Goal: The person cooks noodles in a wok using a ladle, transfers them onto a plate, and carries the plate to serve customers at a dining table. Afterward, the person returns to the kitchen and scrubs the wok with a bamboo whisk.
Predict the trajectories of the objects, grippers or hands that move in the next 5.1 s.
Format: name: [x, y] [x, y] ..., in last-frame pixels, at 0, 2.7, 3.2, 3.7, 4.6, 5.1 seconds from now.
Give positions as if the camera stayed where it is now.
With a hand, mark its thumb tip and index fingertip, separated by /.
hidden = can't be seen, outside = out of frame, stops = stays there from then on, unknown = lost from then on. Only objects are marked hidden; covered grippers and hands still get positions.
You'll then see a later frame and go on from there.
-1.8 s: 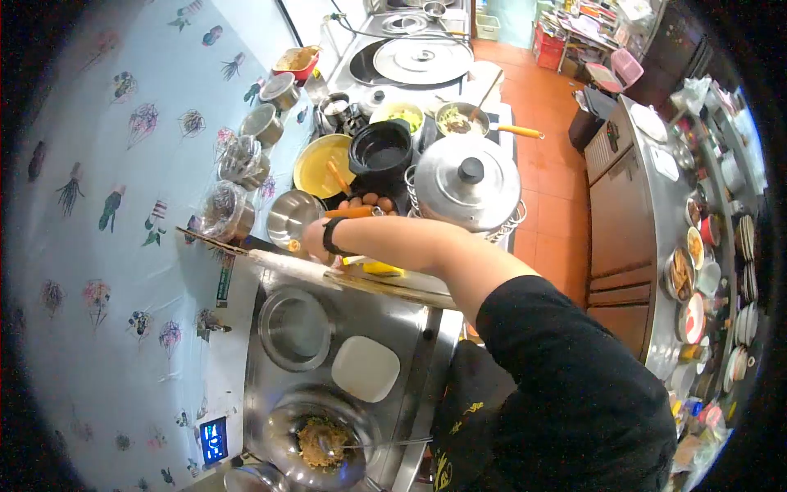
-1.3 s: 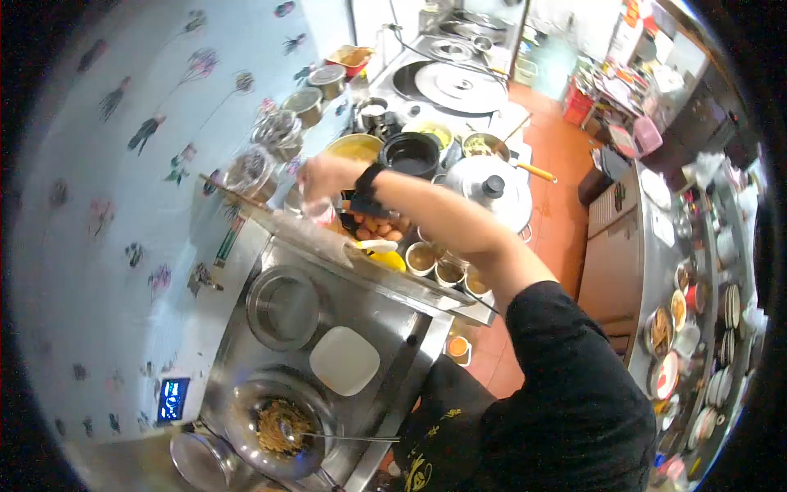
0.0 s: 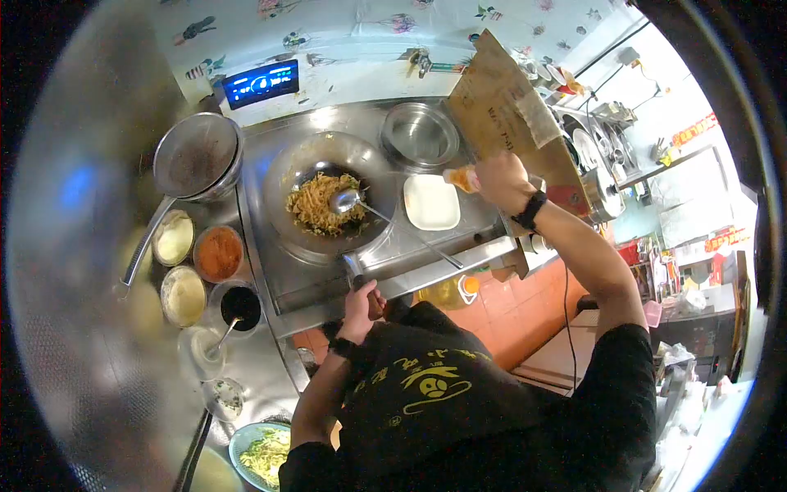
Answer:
long metal ladle: [391, 223] [391, 223] [391, 223] [391, 223] [386, 218] [387, 163]
small orange seasoning bottle: [466, 178] [525, 118] [509, 115] hidden hidden hidden
right hand: [482, 184]/[486, 184] [529, 120]/[526, 118] [512, 134]/[511, 130] [599, 109]/[591, 110] [438, 253]/[432, 238] [432, 185]/[420, 166]

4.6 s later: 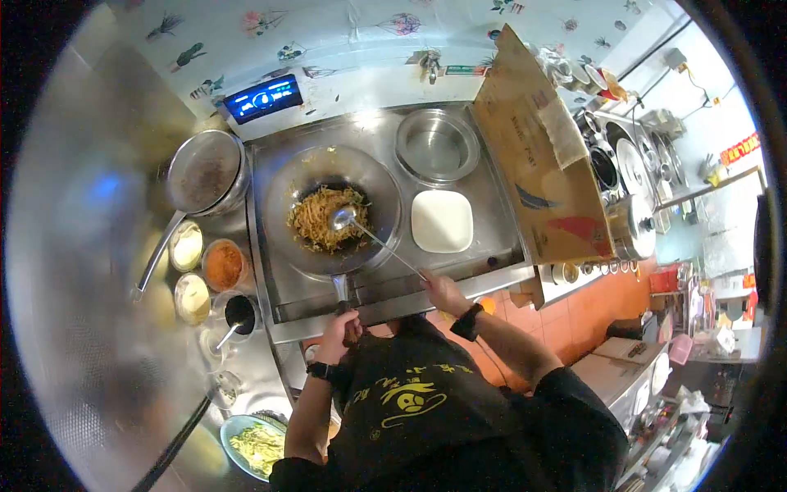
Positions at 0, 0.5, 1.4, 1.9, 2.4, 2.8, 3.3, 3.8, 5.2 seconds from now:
long metal ladle: [379, 241] [381, 184] [347, 190] [332, 193] [342, 193] [390, 243] [379, 251] [376, 259] [368, 240]
left hand: [354, 312]/[354, 318] [351, 313]/[352, 317] [348, 314]/[350, 316] [337, 316]/[338, 319] [336, 317]/[337, 322] [337, 316]/[338, 320] [344, 314]/[345, 319] [341, 343]/[340, 350] [337, 330]/[337, 335]
right hand: [426, 285]/[422, 268] [419, 213]/[407, 192] [378, 236]/[370, 220] [362, 243]/[354, 229] [375, 234]/[367, 219] [459, 254]/[432, 243] [436, 280]/[419, 264] [424, 299]/[412, 286] [435, 290]/[420, 271]

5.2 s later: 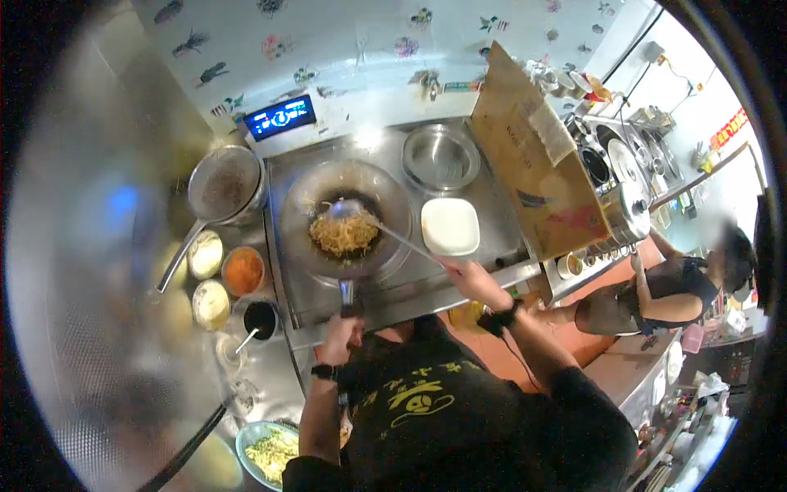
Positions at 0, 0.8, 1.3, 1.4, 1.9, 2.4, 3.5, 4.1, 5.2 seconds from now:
long metal ladle: [389, 232] [388, 226] [380, 251] [376, 228] [392, 251] [386, 225] [400, 251] [396, 230] [381, 249]
stir-fried noodles: [343, 232] [354, 225] [358, 225] [352, 226] [356, 221] stops
right hand: [452, 273]/[438, 257] [428, 266]/[417, 252] [428, 279]/[416, 261] [424, 268]/[413, 252] [433, 278]/[422, 262] [425, 264]/[415, 247] [431, 276]/[421, 259] [428, 267]/[418, 247] [421, 272]/[411, 254]

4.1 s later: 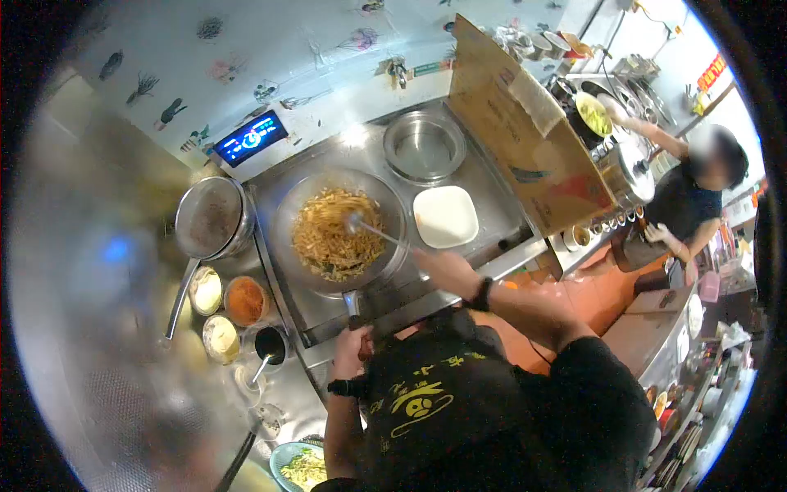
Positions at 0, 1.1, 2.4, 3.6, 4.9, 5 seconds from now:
steel wok: [338, 230] [340, 232] [335, 234] [335, 233] [335, 252] [333, 245]
long metal ladle: [385, 237] [372, 261] [363, 206] [406, 216] [400, 267] [402, 272]
stir-fried noodles: [337, 232] [341, 234] [333, 237] [339, 234] [331, 237] [336, 256]
left hand: [369, 327]/[366, 330] [370, 326]/[369, 333] [364, 327]/[366, 332] [369, 330]/[365, 333] [370, 360]/[369, 363] [365, 355]/[364, 359]
right hand: [425, 270]/[411, 251] [418, 278]/[404, 261] [392, 240]/[383, 233] [452, 260]/[439, 248] [449, 287]/[436, 279] [463, 284]/[448, 277]

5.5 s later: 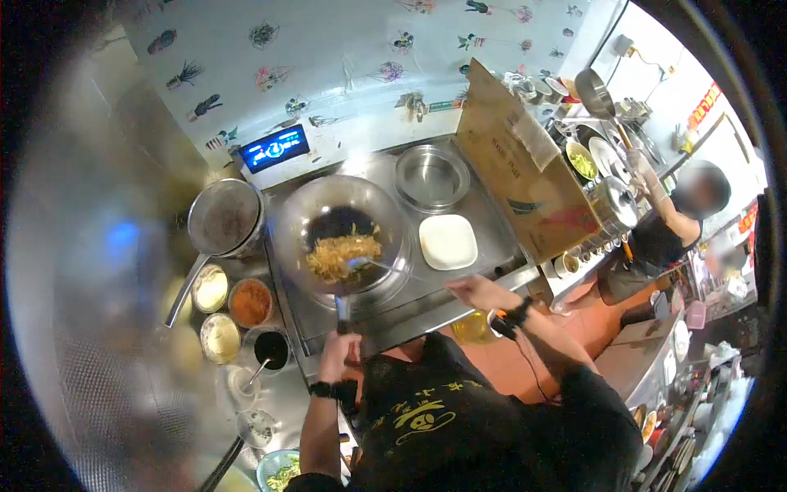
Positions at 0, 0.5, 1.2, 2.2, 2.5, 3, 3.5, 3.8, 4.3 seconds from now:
steel wok: [338, 236] [338, 240] [363, 236] [438, 210] [436, 209] [441, 206] [443, 202] [441, 205] [435, 201]
long metal ladle: [400, 272] [389, 271] [421, 232] [494, 224] [502, 221] [500, 236] [509, 238] stops
stir-fried noodles: [343, 256] [339, 239] [362, 251] [440, 225] [438, 225] [452, 224] [462, 226] stops
left hand: [359, 345]/[357, 349] [351, 358]/[347, 348] [364, 359]/[355, 349] [444, 326]/[434, 320] [437, 321]/[428, 314] [435, 312]/[426, 302] [433, 308]/[424, 297] [427, 310]/[418, 299] [421, 310]/[408, 297]
right hand: [462, 298]/[447, 288] [448, 309]/[432, 295] [464, 289]/[456, 273] [524, 267]/[517, 252] [526, 268]/[519, 254] [525, 279]/[517, 262] [529, 277]/[523, 265] stops

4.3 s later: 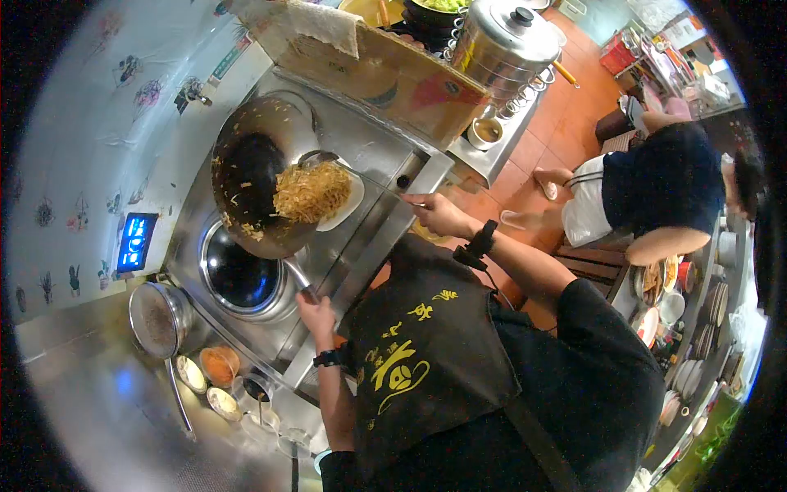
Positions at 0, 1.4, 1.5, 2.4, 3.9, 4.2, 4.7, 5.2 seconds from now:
steel wok: [268, 177] [259, 170] [258, 169] [261, 164] [247, 174] [239, 173] [237, 171] [233, 165]
long metal ladle: [360, 176] [357, 178] [355, 180] [346, 182] [376, 200] [343, 166] [349, 175] [357, 186]
left hand: [325, 298]/[308, 291] [310, 292]/[292, 284] [310, 293]/[292, 285] [314, 288]/[300, 281] [303, 301]/[289, 295] [301, 305]/[284, 297] [303, 298]/[285, 291] [300, 289]/[282, 284]
right hand: [420, 213]/[401, 198] [416, 213]/[396, 198] [415, 213]/[398, 198] [416, 216]/[396, 198] [437, 222]/[420, 209] [413, 206]/[396, 188] [423, 211]/[407, 196] [432, 217]/[415, 203]

